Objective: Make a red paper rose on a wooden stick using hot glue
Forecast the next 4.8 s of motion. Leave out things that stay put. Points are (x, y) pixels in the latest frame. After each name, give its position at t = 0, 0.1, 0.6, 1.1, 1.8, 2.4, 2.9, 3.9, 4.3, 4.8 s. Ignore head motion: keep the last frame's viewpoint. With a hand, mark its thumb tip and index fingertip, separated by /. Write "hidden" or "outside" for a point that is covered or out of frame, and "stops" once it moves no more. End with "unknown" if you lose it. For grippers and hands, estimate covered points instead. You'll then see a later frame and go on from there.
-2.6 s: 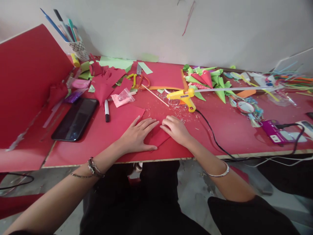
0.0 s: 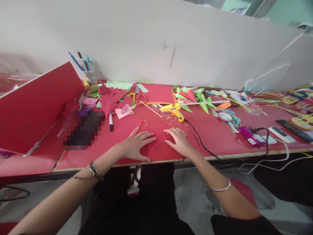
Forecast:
folded red paper square: (160, 145) (161, 145) (152, 137) (149, 146) (149, 141) (149, 139) (150, 138) (147, 139) (148, 139) (146, 141)
left hand: (150, 161)/(157, 139) (152, 160)/(158, 138) (149, 141)/(152, 141) (139, 147)/(149, 143) (144, 148)/(144, 147) (141, 143)/(141, 135) (141, 149)/(150, 148) (124, 152)/(138, 149) (122, 152)/(138, 149) (121, 155)/(137, 149)
right hand: (167, 140)/(164, 132) (166, 140)/(163, 133) (163, 142)/(159, 131) (161, 149)/(152, 146) (153, 146)/(155, 147) (154, 143)/(156, 144) (153, 143)/(156, 144) (153, 151)/(142, 147) (172, 154)/(159, 149) (154, 146)/(149, 134)

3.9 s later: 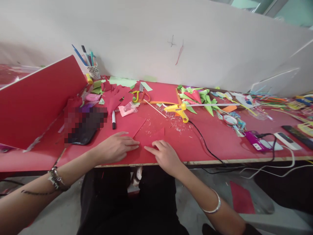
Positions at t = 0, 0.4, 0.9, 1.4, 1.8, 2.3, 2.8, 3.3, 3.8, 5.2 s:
folded red paper square: (151, 139) (152, 139) (149, 141) (155, 143) (159, 142) (158, 145) (158, 145) (160, 144) (161, 144) (151, 138)
red paper scrap with cut edges: (118, 93) (118, 93) (118, 93) (118, 93) (118, 93) (118, 93) (118, 93) (118, 93) (118, 93) (118, 101)
left hand: (127, 151)/(141, 149) (125, 152)/(141, 149) (124, 154)/(140, 150) (146, 144)/(151, 137) (148, 141)/(150, 134) (148, 141)/(151, 132) (151, 144)/(153, 134) (152, 146)/(155, 136) (157, 158)/(159, 143) (129, 107)/(128, 114)
right hand: (156, 151)/(145, 147) (175, 156)/(162, 150) (157, 147)/(153, 134) (160, 134)/(154, 138) (160, 129)/(155, 132) (159, 133)/(156, 133) (161, 134)/(160, 130) (165, 139)/(161, 133) (166, 143)/(165, 132) (150, 145)/(159, 124)

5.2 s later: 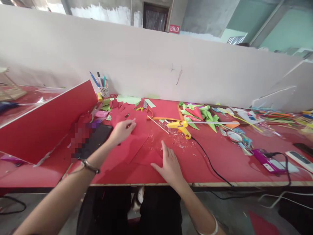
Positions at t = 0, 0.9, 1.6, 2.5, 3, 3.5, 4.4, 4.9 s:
folded red paper square: (155, 155) (151, 156) (151, 159) (149, 157) (148, 155) (147, 155) (146, 156) (142, 157)
red paper scrap with cut edges: (125, 118) (127, 111) stops
left hand: (135, 124)/(133, 130) (143, 139)/(148, 130) (142, 163)/(153, 162) (141, 159)/(139, 162) (139, 156)/(135, 161) (139, 156)/(135, 160) (134, 160)/(149, 153) (130, 161)/(149, 153)
right hand: (154, 162)/(162, 141) (157, 162)/(155, 144) (163, 157)/(159, 159) (156, 156)/(157, 161) (155, 152)/(156, 156) (154, 151)/(156, 155) (154, 151)/(155, 154) (146, 160)/(143, 155)

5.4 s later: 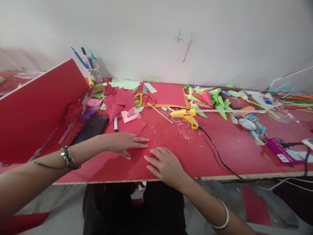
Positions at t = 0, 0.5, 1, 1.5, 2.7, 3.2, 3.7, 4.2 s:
folded red paper square: (144, 153) (152, 150) (153, 150) (159, 150) (146, 156) (157, 145) (157, 148) (151, 156)
left hand: (129, 156)/(149, 147) (129, 157)/(150, 147) (140, 160)/(153, 146) (153, 149)/(156, 147) (147, 139)/(147, 144) (132, 142)/(133, 144) (146, 147)/(141, 150) (146, 152)/(139, 158)
right hand: (149, 166)/(145, 157) (173, 161)/(167, 155) (160, 157)/(155, 143) (163, 146)/(158, 140) (152, 139)/(157, 148) (177, 128)/(183, 141) (171, 135)/(168, 140) (159, 147)/(159, 152)

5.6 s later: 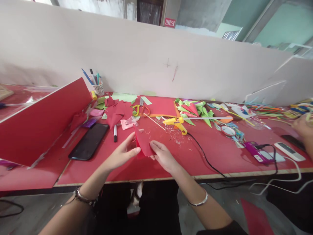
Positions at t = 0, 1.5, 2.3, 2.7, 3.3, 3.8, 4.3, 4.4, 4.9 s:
folded red paper square: (144, 144) (148, 159) (145, 162) (140, 159) (143, 164) (150, 141) (143, 137) (143, 135) (139, 128)
left hand: (140, 146)/(142, 132) (136, 155)/(142, 154) (141, 153)/(138, 156) (131, 152)/(127, 157) (137, 154)/(134, 159) (127, 146)/(130, 142) (140, 132)/(146, 127) (140, 130)/(146, 126) (139, 123)/(142, 121)
right hand: (151, 143)/(151, 149) (164, 153)/(153, 157) (152, 153)/(152, 157) (163, 146)/(161, 149) (148, 156)/(153, 163) (158, 142)/(160, 149) (150, 136)/(149, 142) (149, 134)/(148, 140) (142, 135)/(144, 126)

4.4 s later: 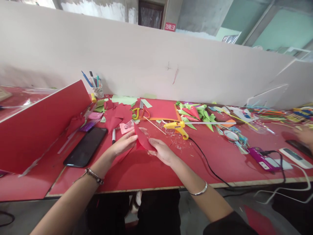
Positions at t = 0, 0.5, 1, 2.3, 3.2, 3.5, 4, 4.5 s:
folded red paper square: (142, 140) (138, 132) (139, 137) (145, 130) (150, 134) (152, 138) stops
left hand: (139, 135)/(146, 131) (139, 127)/(142, 125) (135, 137)/(136, 140) (142, 133)/(143, 134) (148, 138)/(146, 144) (149, 140)/(148, 142) (150, 142)/(151, 140) (147, 142)/(145, 149)
right hand: (149, 139)/(148, 146) (142, 140)/(144, 130) (156, 137)/(145, 129) (156, 135)/(158, 140) (151, 139)/(151, 142) (150, 143)/(150, 145) (150, 142)/(148, 141) (151, 141)/(151, 136)

